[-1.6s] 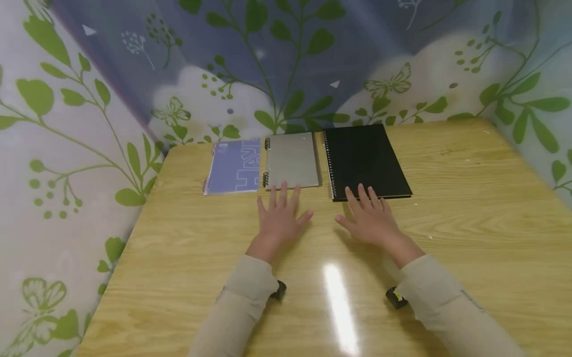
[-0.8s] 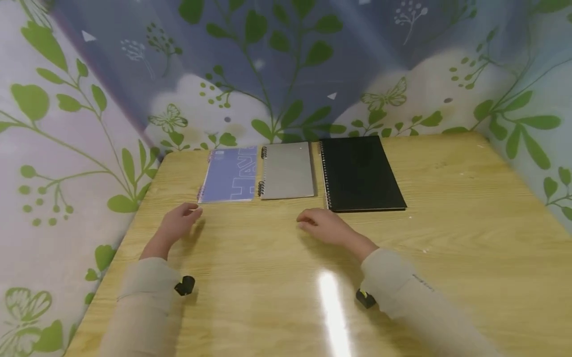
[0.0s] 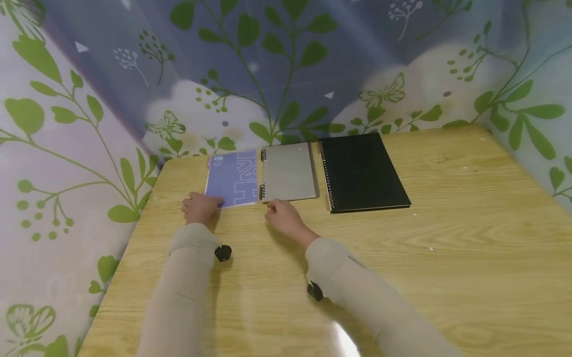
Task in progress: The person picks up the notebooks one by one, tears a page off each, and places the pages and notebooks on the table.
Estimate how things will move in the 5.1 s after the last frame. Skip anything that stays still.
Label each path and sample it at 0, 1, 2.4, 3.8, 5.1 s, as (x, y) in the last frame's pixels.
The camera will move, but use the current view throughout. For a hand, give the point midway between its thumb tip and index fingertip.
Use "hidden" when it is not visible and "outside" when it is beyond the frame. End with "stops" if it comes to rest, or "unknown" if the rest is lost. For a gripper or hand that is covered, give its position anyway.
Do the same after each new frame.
purple spiral notebook: (232, 178) (225, 201) (241, 259) (213, 260) (214, 262)
left hand: (211, 195) (212, 215) (218, 268) (164, 244) (197, 239)
right hand: (268, 207) (255, 208) (272, 261) (265, 229) (264, 224)

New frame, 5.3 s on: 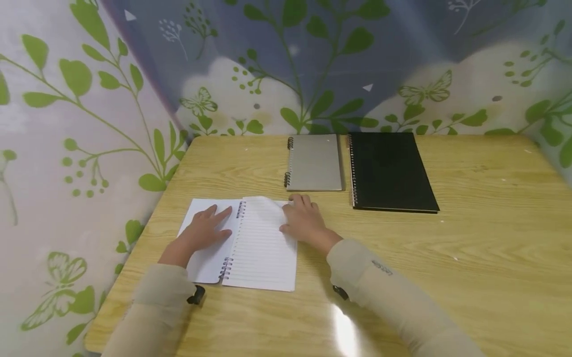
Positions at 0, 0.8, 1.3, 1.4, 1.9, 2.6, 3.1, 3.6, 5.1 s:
white lined page: (264, 243) (262, 243) (261, 243) (261, 243) (261, 242) (265, 245) (265, 246) (268, 242) (303, 239)
right hand: (282, 214) (289, 224) (288, 227) (288, 227) (291, 228) (287, 236) (289, 250) (287, 249) (321, 233)

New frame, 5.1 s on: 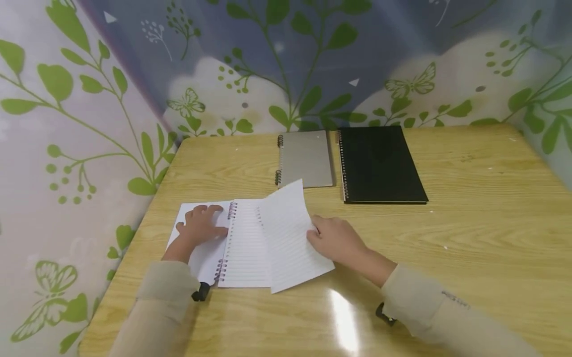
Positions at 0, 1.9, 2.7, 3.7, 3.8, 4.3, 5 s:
purple spiral notebook: (228, 243) (225, 243) (222, 242) (247, 241) (247, 240) (244, 240) (229, 232)
white lined page: (293, 236) (459, 169) stops
left hand: (226, 215) (178, 246) (170, 236) (258, 230) (265, 233) (273, 249) (256, 240)
right hand: (312, 229) (432, 155) (281, 244) (268, 202) (274, 204) (281, 217) (300, 187)

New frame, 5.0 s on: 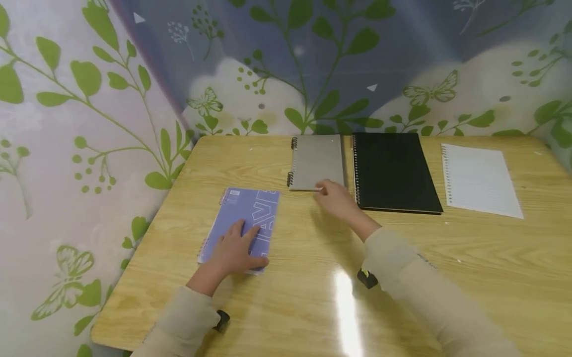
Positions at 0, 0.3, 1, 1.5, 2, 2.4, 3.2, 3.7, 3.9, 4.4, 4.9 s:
gray spiral notebook: (317, 162) (317, 162) (317, 163) (311, 159) (314, 211) (316, 228) (311, 225) (306, 226) (305, 226) (296, 225) (291, 226)
left hand: (266, 240) (275, 206) (300, 173) (293, 174) (291, 225) (291, 233) (307, 198) (290, 193) (276, 193) (235, 212) (232, 226)
right hand: (313, 189) (340, 173) (341, 176) (334, 176) (341, 213) (343, 232) (318, 201) (312, 194) (330, 195) stops

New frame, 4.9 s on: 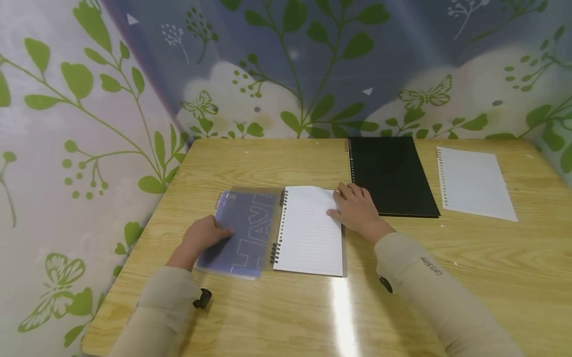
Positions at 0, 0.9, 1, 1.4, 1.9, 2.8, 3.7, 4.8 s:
white lined page: (310, 230) (310, 229) (311, 229) (305, 226) (310, 231) (314, 231) (338, 216) hidden
left hand: (228, 231) (280, 206) stops
right hand: (328, 200) (331, 207) (331, 209) (331, 214) (333, 209) (337, 241) (358, 225) unknown

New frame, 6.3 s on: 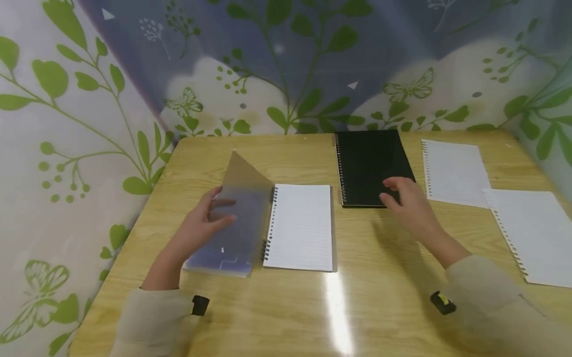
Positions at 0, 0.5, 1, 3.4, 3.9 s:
gray spiral notebook: (284, 225) (299, 225) (302, 224) (294, 222) (294, 222)
large black spiral notebook: (376, 169) (376, 169) (376, 169) (394, 193) (387, 219)
left hand: (233, 199) (289, 219) (308, 246) (355, 214) (352, 239)
right hand: (378, 189) (299, 193) (327, 209) (418, 202) (414, 224)

